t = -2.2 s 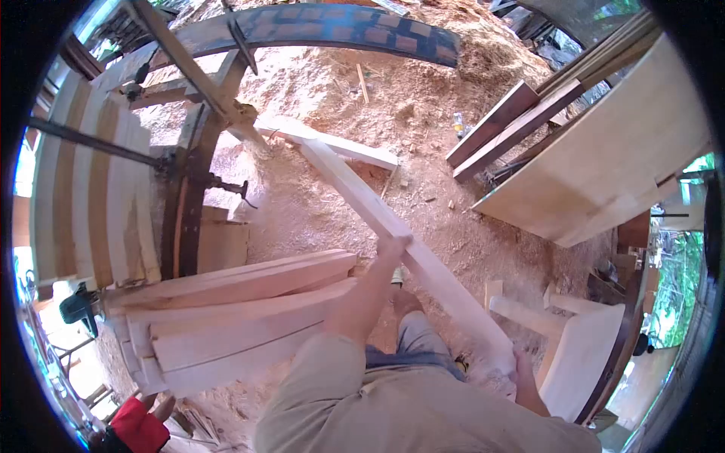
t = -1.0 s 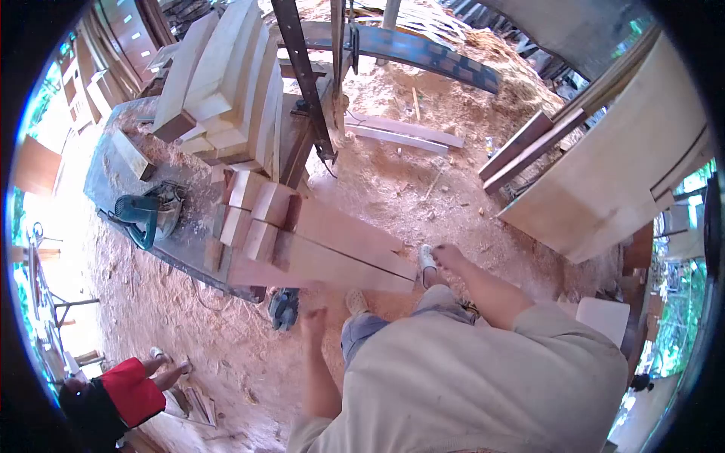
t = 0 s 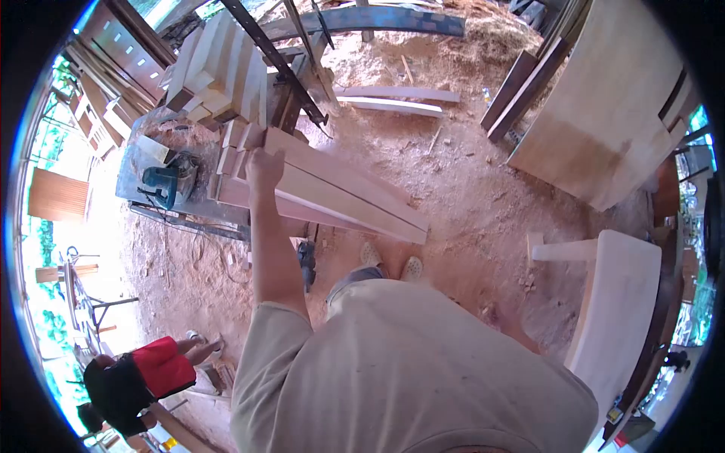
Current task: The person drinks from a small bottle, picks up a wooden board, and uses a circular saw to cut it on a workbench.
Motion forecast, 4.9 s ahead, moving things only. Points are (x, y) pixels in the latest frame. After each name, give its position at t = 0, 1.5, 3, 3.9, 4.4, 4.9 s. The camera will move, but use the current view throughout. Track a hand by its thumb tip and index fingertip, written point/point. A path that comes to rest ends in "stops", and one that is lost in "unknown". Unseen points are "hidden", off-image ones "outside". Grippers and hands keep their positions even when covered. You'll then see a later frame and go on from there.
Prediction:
pale wooden board: (334, 200) (260, 267) (158, 212) (145, 195) (152, 192) (140, 193)
teal circular saw: (169, 181) (169, 181) (169, 181) (169, 182) (122, 211) (109, 228)
left hand: (284, 150)/(268, 153) (258, 335)/(231, 309) (138, 214)/(141, 208) (140, 201)/(142, 191) (135, 174)/(132, 178) (135, 190)/(141, 186)
right hand: (493, 294)/(490, 297) (198, 339)/(183, 302) (211, 259)/(217, 259) (174, 190)/(178, 185) (121, 220)/(125, 216) (109, 241)/(113, 239)

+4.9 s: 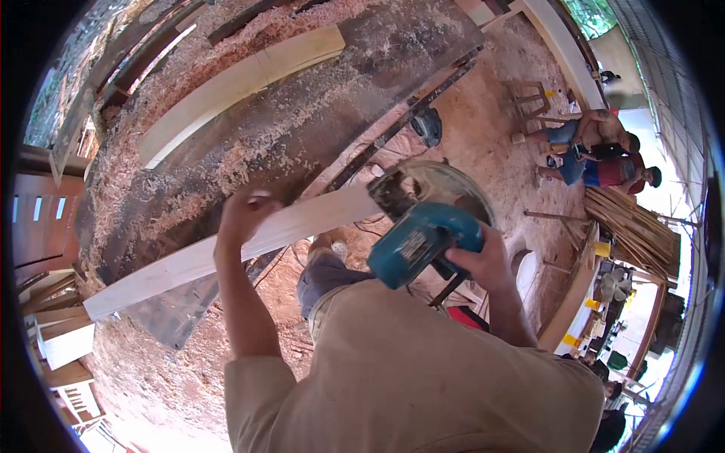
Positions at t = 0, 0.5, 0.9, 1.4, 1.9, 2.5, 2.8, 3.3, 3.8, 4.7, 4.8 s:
pale wooden board: (236, 246) (247, 237) (246, 223) (248, 221) (255, 218) (261, 215) (256, 218) (251, 221) stops
teal circular saw: (431, 226) (441, 271) (392, 249) (368, 235) (368, 231) (370, 230) (366, 229) (366, 229) (367, 226) (362, 220) (361, 219)
left hand: (267, 201)/(259, 190) (306, 228)/(303, 203) (288, 192)/(292, 177) (281, 189)/(280, 178) stops
right hand: (451, 251)/(452, 227) (447, 300)/(452, 281) (407, 280)/(414, 265) (380, 266)/(388, 256) (377, 269)/(384, 258) (371, 270)/(379, 257) (375, 266)/(381, 259) (377, 264)/(384, 259) (378, 262)/(384, 256) (372, 263)/(380, 255) (372, 264)/(380, 255)

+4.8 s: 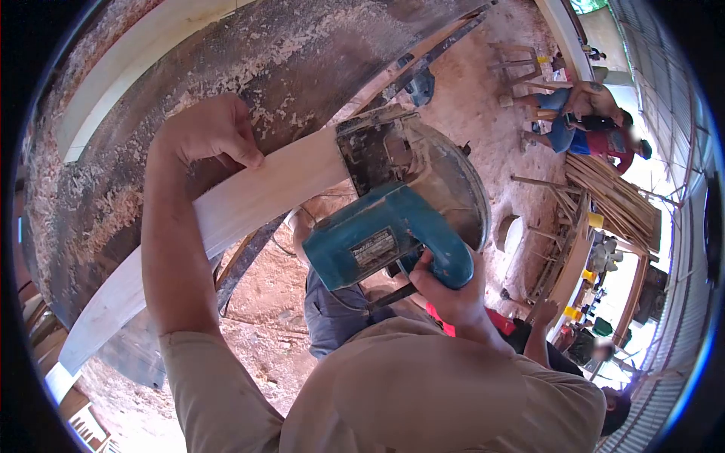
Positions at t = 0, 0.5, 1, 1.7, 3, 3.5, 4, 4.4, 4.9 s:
teal circular saw: (400, 206) (399, 200) (397, 195) (395, 193) (393, 187) (393, 184) (392, 182) stops
right hand: (413, 271)/(423, 257) (416, 270)/(426, 253) (418, 268)/(428, 249) (414, 269)/(422, 254) (415, 264)/(422, 246) (414, 265)/(420, 244) stops

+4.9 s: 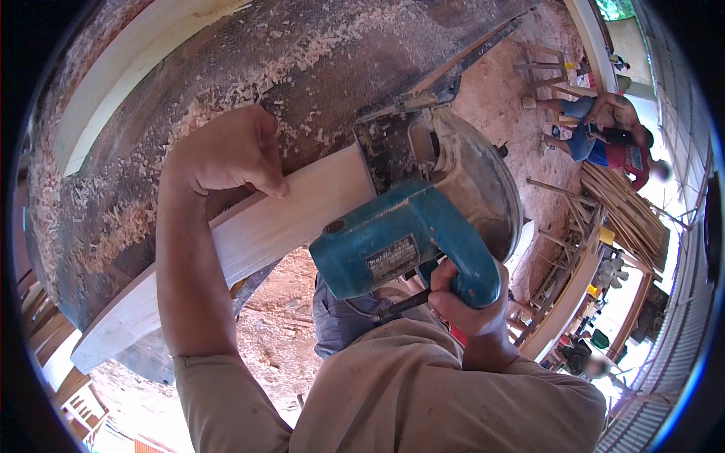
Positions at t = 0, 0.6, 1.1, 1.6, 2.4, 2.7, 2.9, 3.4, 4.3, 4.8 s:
pale wooden board: (228, 243) (227, 247) (226, 248) (225, 245) (242, 233) (217, 214) (198, 199) (210, 283) (221, 270) (213, 241)
teal circular saw: (419, 206) (419, 204) (418, 198) (417, 194) (462, 249) (505, 284) (512, 290) (510, 292) (511, 295) (509, 308)
left hand: (273, 189)/(267, 169) (275, 191)/(268, 174) (274, 197)/(270, 177) (278, 194)/(270, 179) (267, 189)/(262, 172) (96, 276)/(95, 294) (88, 286)/(97, 286) (117, 386)/(106, 362) (212, 300)/(191, 294) (254, 251)/(228, 206)
right hand: (434, 296)/(445, 273) (434, 295)/(442, 272) (436, 291)/(446, 272) (436, 284)/(446, 269) (469, 313)/(468, 286) (498, 315)/(502, 290) (506, 317)/(511, 293) (507, 317)/(509, 294) (511, 308)/(517, 288) (506, 326)/(513, 303)

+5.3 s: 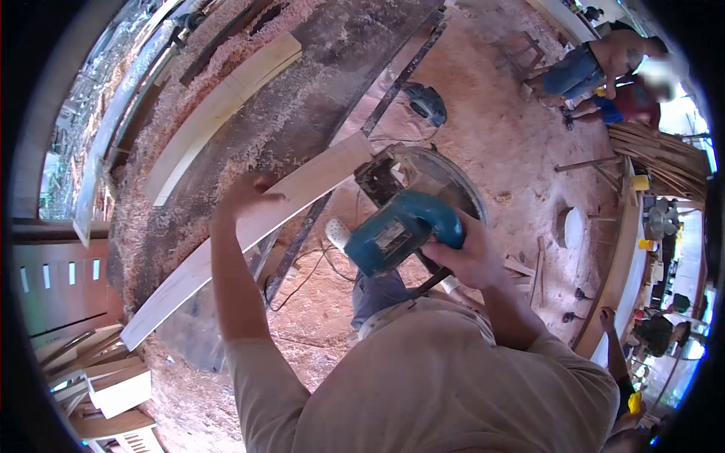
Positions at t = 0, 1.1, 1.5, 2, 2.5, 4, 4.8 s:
pale wooden board: (244, 226) (260, 220) stops
teal circular saw: (413, 215) (367, 204) (372, 203) (368, 200) (367, 199) (362, 191) (360, 184)
left hand: (280, 198)/(271, 178) (280, 182)/(278, 168) stops
right hand: (428, 247)/(429, 222) (378, 243)/(387, 228) (385, 243)/(393, 231) (379, 239)/(388, 228) (378, 239)/(387, 228) (372, 234)/(379, 221) (370, 232)/(378, 222)

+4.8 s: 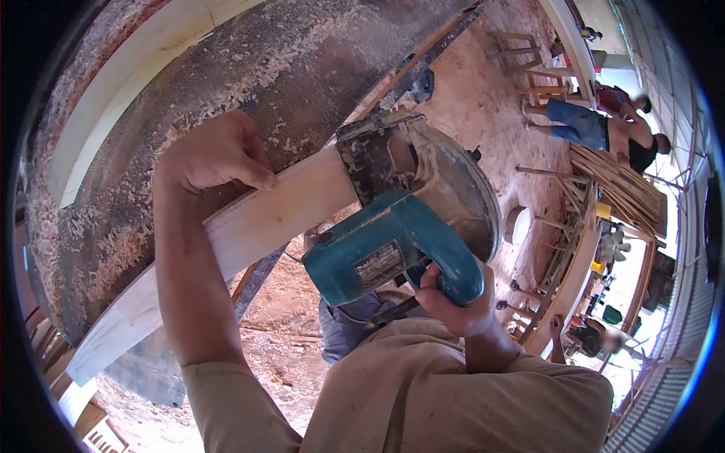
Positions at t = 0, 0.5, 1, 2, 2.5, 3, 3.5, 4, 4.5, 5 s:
teal circular saw: (406, 212) (403, 207) (401, 204) (403, 214) (401, 207) (398, 199) (398, 195) (397, 194) (396, 192) (394, 185)

